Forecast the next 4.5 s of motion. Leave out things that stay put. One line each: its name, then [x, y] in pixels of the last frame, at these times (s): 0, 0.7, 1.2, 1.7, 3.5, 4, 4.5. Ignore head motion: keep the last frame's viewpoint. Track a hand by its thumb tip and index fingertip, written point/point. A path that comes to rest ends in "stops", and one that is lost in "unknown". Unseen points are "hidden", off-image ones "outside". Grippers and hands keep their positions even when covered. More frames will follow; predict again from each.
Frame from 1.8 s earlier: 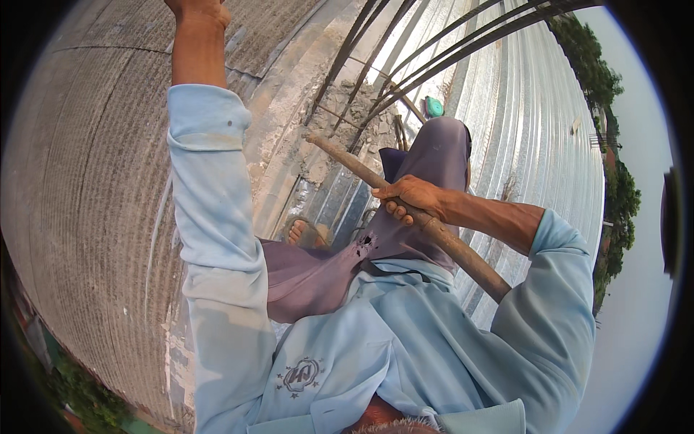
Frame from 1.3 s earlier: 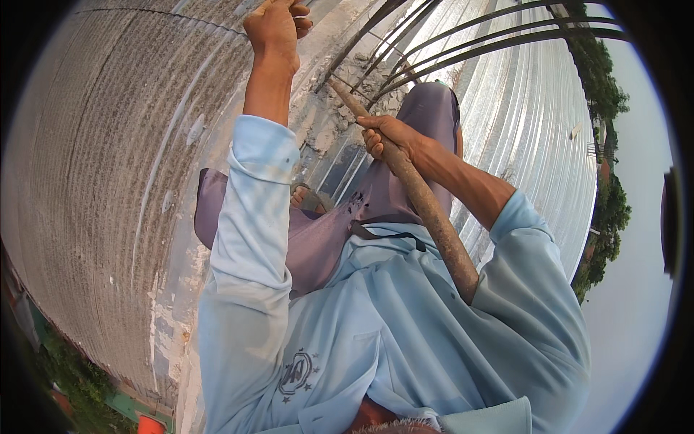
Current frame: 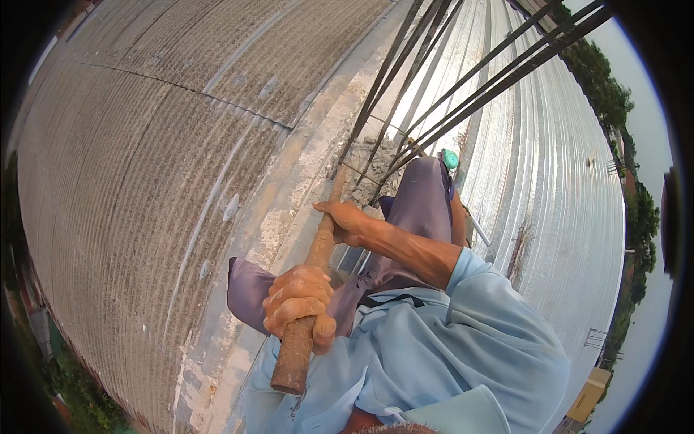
long rusty rebar bending bar: [321, 247] [315, 256] [291, 273] [278, 279] [345, 247] [300, 240] [295, 265]
left hand: [337, 328]/[321, 301] [337, 381]/[317, 364] [336, 383]/[314, 368] [330, 360]/[311, 365] [235, 380]/[253, 361] [198, 364]/[209, 361] [194, 383]/[205, 380]

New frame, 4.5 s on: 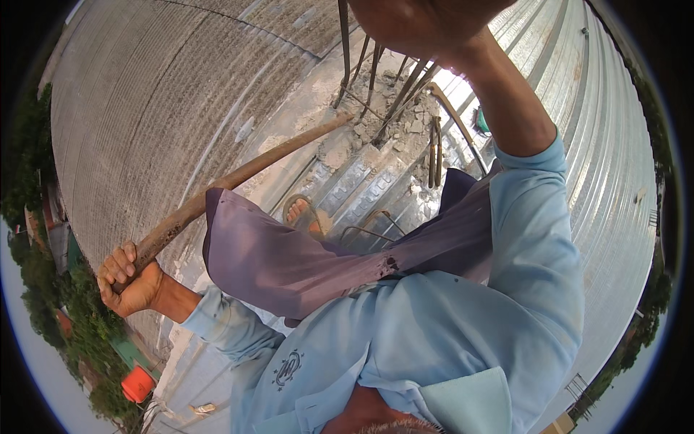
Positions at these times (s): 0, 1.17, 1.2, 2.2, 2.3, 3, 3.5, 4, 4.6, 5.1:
long rusty rebar bending bar: [229, 182] [284, 156] [346, 150] [499, 237] [499, 239] [493, 211] stops
thin piece of tie wire: hidden hidden hidden hidden hidden [410, 148] [347, 139] [357, 131] [359, 128] [359, 136]
right hand: outside [390, 187]/[395, 171] [409, 186]/[414, 172] [473, 266]/[474, 277] [474, 268]/[475, 278] [412, 156]/[412, 160] [351, 156]/[347, 155] [349, 152]/[345, 149] stops

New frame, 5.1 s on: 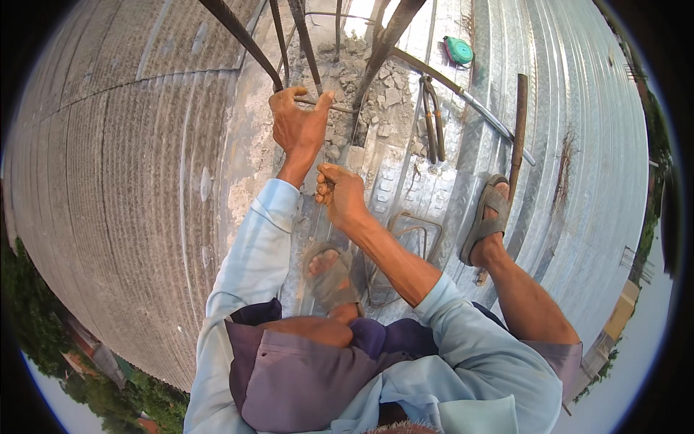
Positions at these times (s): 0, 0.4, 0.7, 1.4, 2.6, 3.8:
thin piece of tie wire: [323, 146] [320, 147] [320, 146] [321, 120] [316, 112] [316, 115]
left hand: [326, 96]/[299, 95] [317, 108]/[310, 113] [304, 118]/[307, 119] [294, 119]/[300, 119] [297, 118]/[307, 111] [307, 132]/[312, 128]
right hand: [323, 168]/[316, 168] [327, 170]/[320, 168] [332, 168]/[326, 167] [339, 132]/[333, 136] [325, 111]/[323, 108] [320, 115]/[316, 116]

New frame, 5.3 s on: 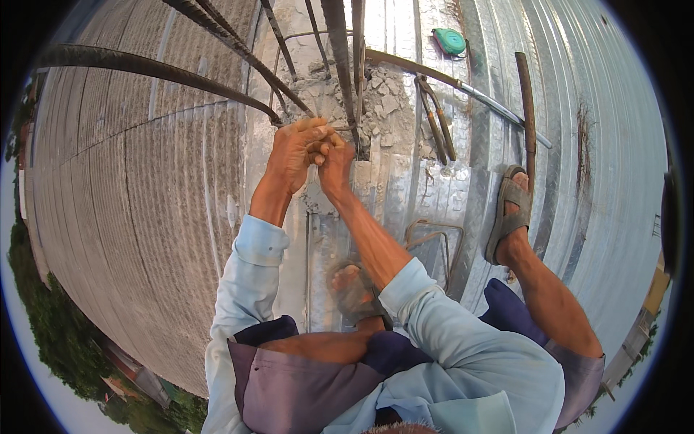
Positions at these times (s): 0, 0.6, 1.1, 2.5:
thin piece of tie wire: [327, 129] [328, 127] [315, 129] [313, 132]
left hand: [320, 123]/[322, 127] [315, 122]/[322, 96] [306, 121]/[305, 117] [301, 132]/[307, 131]

